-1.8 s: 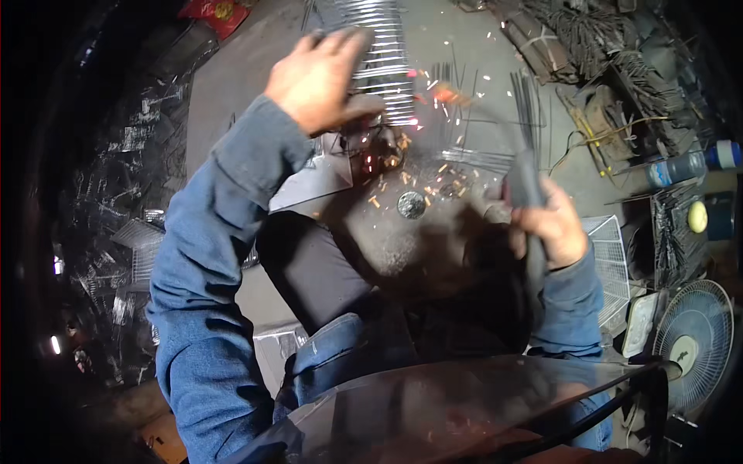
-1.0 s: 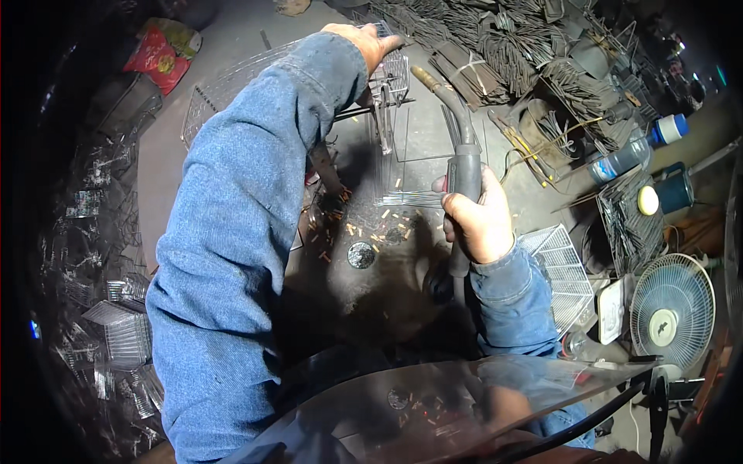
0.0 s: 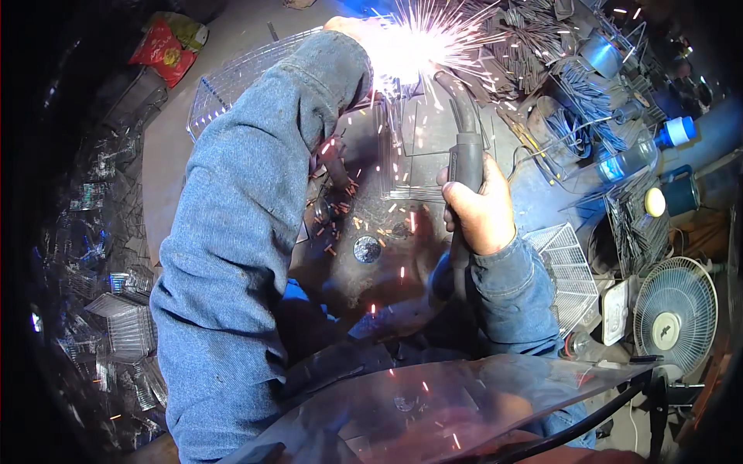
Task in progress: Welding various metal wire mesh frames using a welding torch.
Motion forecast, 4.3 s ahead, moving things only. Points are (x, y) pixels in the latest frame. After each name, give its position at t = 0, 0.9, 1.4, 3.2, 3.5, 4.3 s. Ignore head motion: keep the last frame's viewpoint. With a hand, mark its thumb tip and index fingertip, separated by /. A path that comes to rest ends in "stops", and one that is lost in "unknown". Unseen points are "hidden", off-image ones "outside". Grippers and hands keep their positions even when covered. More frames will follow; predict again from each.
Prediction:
welding torch: (468, 153) (469, 171) (468, 171) (454, 185) (483, 190) (399, 294)
long wire mesh basket: hidden hidden hidden (112, 353) (119, 346) (72, 355)
rotating metal rod jig: (361, 106) (355, 106) (357, 104) (287, 130) stops
left hand: (405, 74)/(411, 50) (362, 85)/(372, 36) (360, 75)/(372, 30) unknown
right hand: (452, 187)/(457, 160) (458, 204)/(459, 187) (456, 206)/(458, 183) (456, 176)/(452, 168) (488, 197)/(483, 188) (399, 322)/(400, 297)

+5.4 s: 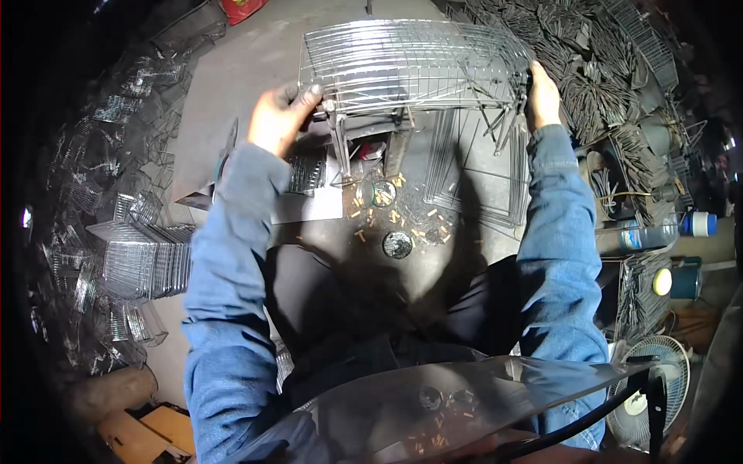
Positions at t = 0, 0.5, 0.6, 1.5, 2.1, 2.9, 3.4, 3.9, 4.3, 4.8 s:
long wire mesh basket: (416, 67) (382, 68) (406, 73) (406, 73) (406, 73) (406, 73) (406, 73) (419, 55) (421, 67) (417, 68)
small wire mesh end panel: hidden hidden hidden hidden hidden (266, 263) (337, 193) (410, 131) (425, 142) (418, 143)
rotating metal rod jig: (401, 119) (374, 138) (397, 131) (403, 122) (406, 117) (406, 117) (433, 143) (427, 132) (414, 178) (414, 178)
left hand: (322, 80)/(321, 90) (337, 127)/(332, 124) (311, 196)/(315, 183) (285, 355)/(278, 353) (310, 389)/(312, 392) (250, 294)/(255, 273) (320, 116)/(331, 85) (397, 136)/(419, 79) (418, 139)/(433, 81) (418, 143)/(435, 83)
right hand: (533, 61)/(529, 61) (406, 174)/(422, 154) (398, 178)/(414, 158) (483, 156)/(482, 148) (511, 115)/(505, 113) (441, 208)/(440, 184) (453, 196)/(459, 184) (439, 155)/(443, 154) (445, 162)/(450, 161) (437, 163)/(442, 167)

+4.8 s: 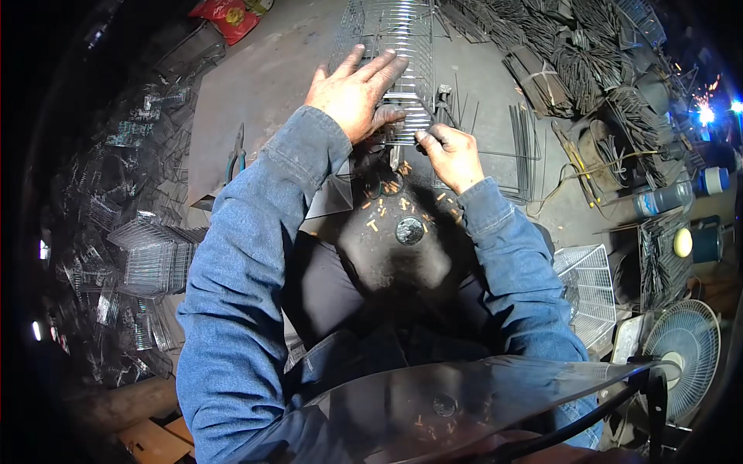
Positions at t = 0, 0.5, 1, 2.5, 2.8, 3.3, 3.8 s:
welding torch: hidden hidden (485, 277) (510, 198) (513, 196) (511, 208) (508, 211)
left hand: (398, 117)/(404, 61) (395, 116)/(402, 62) (388, 113)/(395, 63) (391, 115)/(384, 62) stops
right hand: (423, 136)/(430, 140) (409, 249)/(417, 239) (483, 301)/(478, 245) (499, 226)/(493, 206) (507, 221)/(498, 198) (504, 229)/(497, 221) (501, 235)/(491, 215)

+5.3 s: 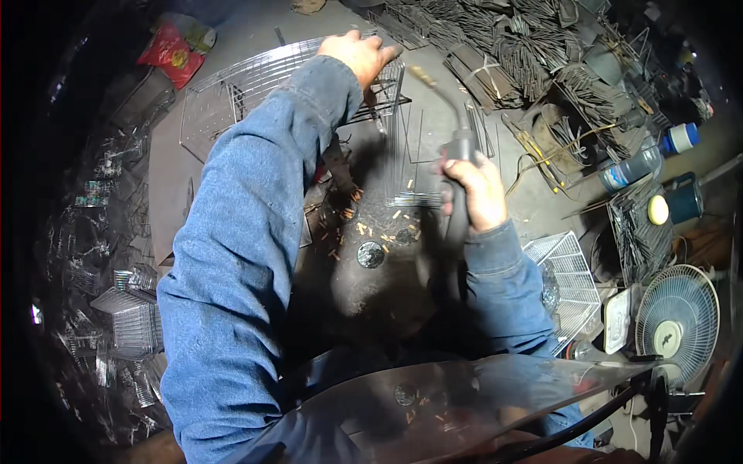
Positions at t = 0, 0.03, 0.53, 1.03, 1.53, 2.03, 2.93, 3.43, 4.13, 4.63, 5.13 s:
welding torch: (461, 148) (456, 151) (452, 157) (450, 158) (448, 178) (435, 172) (426, 172) (408, 229) (384, 305) stops
long wire mesh basket: (276, 79) (280, 78) (277, 76) (278, 75) (265, 82) (268, 83) (263, 85) (251, 113) (296, 94) stops
small wire mesh end panel: (207, 122) (210, 120) (207, 121) (207, 120) (199, 123) (205, 123) (198, 127) (203, 176) hidden hidden hidden
small wire mesh end panel: hidden hidden hidden hidden hidden hidden hidden hidden (547, 304) (463, 195) (406, 173)
rotating metal rod jig: (371, 110) (374, 109) (303, 216) stops
left hand: (374, 84)/(403, 47) (375, 81)/(403, 45) (374, 78)/(392, 51) (372, 77)/(389, 54) (355, 88)/(354, 42) (359, 90)/(358, 38) (349, 91)/(352, 37) (208, 65)/(216, 55) (274, 80)/(269, 69) (435, 294)/(474, 233) (278, 222)/(264, 189)
right hand: (455, 165)/(452, 163) (445, 165)/(443, 165) (438, 170)/(440, 163) (438, 170)/(437, 161) (453, 159)/(443, 160) (438, 174)/(423, 170) (419, 184)/(418, 186) (529, 300)/(516, 287) (556, 300)/(554, 300) (521, 220)/(508, 207) (394, 186)/(402, 177)

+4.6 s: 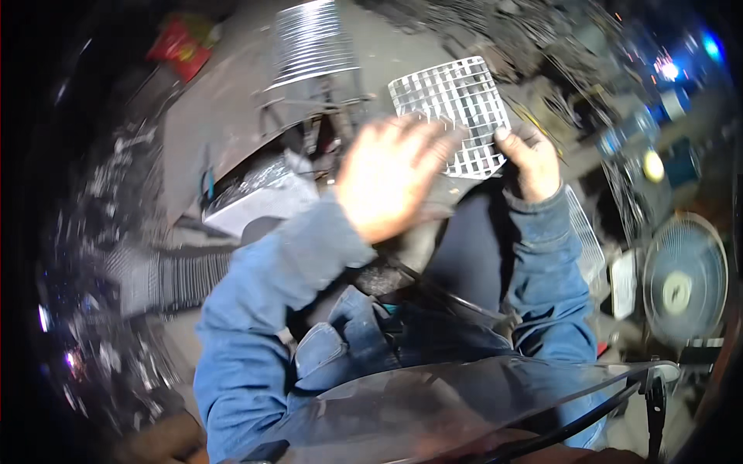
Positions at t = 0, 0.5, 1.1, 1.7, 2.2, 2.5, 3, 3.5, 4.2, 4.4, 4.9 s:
welding torch: (401, 271) (401, 271) (401, 271) (401, 271) (401, 271) (416, 248) (468, 165) (431, 158) (428, 159) (432, 159) (419, 182)
long wire mesh basket: (316, 49) (316, 49) (339, 66) (314, 54) (315, 56) (315, 57) (318, 63) (314, 63) (314, 62) (314, 69) (315, 76)
small wire mesh end panel: (453, 116) (403, 102) (351, 92) (327, 113) (321, 114) (318, 115) (311, 120) stops
left hand: (435, 202)/(461, 131) (295, 143)/(285, 115) (311, 92)/(321, 59) (334, 106)/(325, 57) unknown
right hand: (504, 130)/(494, 128) (395, 115)/(402, 110) (393, 82)/(399, 80) (359, 110)/(365, 108) (363, 127)/(369, 122) (377, 261)/(391, 257) (477, 221)/(463, 176) (445, 204)/(423, 169) (441, 206)/(417, 168) (440, 202)/(421, 177) (431, 212)/(412, 197)

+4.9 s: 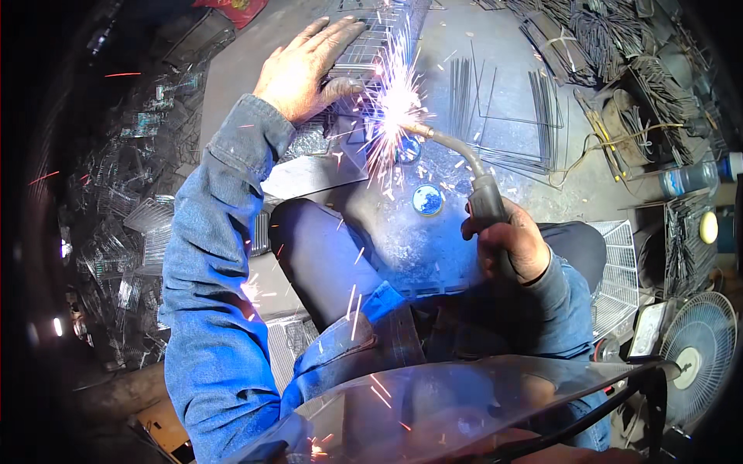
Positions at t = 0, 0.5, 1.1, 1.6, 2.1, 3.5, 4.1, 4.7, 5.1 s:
welding torch: (485, 195) (472, 201) (572, 128) (564, 120) (557, 125) (559, 143) (583, 152) (528, 145) (523, 143)
long wire mesh basket: (377, 41) (372, 39) (438, 27) (466, 18) (456, 27) (441, 29) (403, 4) outside hidden
small wire mesh end panel: (362, 99) (359, 97) (479, 45) (493, 26) hidden hidden hidden hidden hidden
rotating metal rod jig: hidden hidden (414, 70) (439, 50) stops
left hand: (360, 89)/(365, 26) (357, 89)/(359, 24) (419, 59)/(464, 5) (456, 25)/outside (478, 26)/(509, 9) (468, 25)/outside (450, 50)/(452, 1) outside unknown
right hand: (492, 237)/(474, 210) (469, 243)/(467, 206) (564, 161)/(558, 134) (547, 159)/(551, 129) (544, 159)/(547, 128) (544, 182)/(546, 152) (572, 178)/(566, 152) (529, 165)/(523, 146) (529, 162)/(522, 143)

